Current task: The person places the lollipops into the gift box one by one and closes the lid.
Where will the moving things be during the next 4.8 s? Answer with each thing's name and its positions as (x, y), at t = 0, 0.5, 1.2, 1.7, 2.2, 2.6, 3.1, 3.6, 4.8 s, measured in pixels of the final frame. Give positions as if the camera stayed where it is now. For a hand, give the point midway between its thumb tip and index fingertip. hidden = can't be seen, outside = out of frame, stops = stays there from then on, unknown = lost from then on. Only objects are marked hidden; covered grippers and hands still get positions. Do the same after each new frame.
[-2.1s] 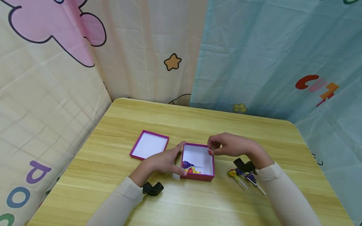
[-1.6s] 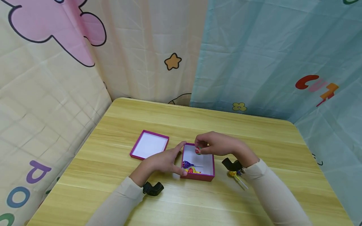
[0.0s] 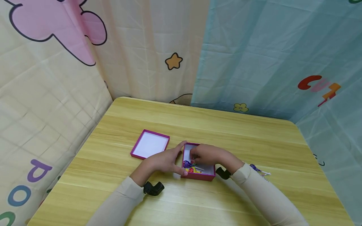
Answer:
right hand: (191, 162) (191, 161) (193, 160) (190, 162) (190, 163) (190, 162) (199, 155) (216, 157) (229, 173)

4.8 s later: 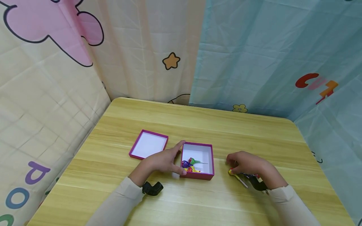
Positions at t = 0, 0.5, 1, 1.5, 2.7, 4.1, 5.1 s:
yellow lollipop: (231, 172) (230, 171) (228, 164) (222, 157) (204, 150) (189, 155) (187, 158)
right hand: (228, 172) (229, 172) (227, 166) (221, 158) (202, 151) (186, 156) (185, 159)

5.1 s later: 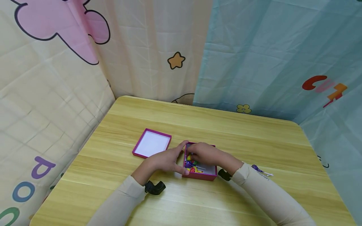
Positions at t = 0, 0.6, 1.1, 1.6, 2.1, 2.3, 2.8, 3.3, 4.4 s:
purple lollipop: (242, 175) (242, 175) (242, 175) (242, 175) (242, 175) (242, 175) (242, 175) (240, 175) (230, 167)
right hand: (187, 159) (192, 153) (214, 148) (234, 159) (238, 171) (239, 173) (240, 176) (238, 177) (229, 168)

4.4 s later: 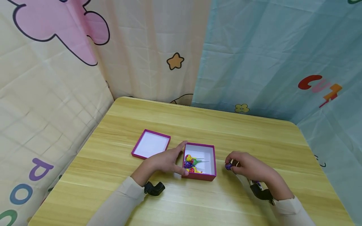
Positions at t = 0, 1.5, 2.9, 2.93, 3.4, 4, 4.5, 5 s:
purple lollipop: (228, 166) (212, 151) (194, 152) stops
right hand: (228, 168) (210, 153) (192, 155) stops

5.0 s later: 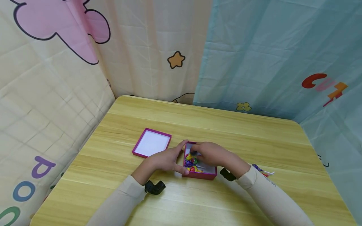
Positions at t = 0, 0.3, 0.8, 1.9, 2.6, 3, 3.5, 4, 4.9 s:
purple lollipop: hidden hidden hidden hidden (248, 169) (248, 169) (248, 169) (246, 167) (239, 164)
right hand: (191, 157) (190, 157) (187, 158) (214, 146) (237, 154) (242, 163) (243, 168) (241, 171) (237, 167)

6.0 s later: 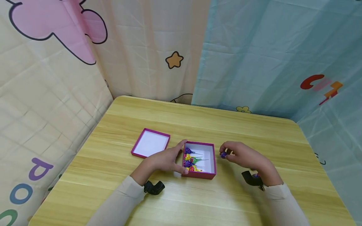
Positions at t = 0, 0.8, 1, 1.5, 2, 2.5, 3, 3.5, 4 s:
purple lollipop: (223, 154) (214, 149) (212, 150) (208, 150) (203, 150) (198, 151) (193, 153) stops
right hand: (222, 156) (212, 151) (210, 151) (205, 151) (200, 153) (195, 153) (191, 155) stops

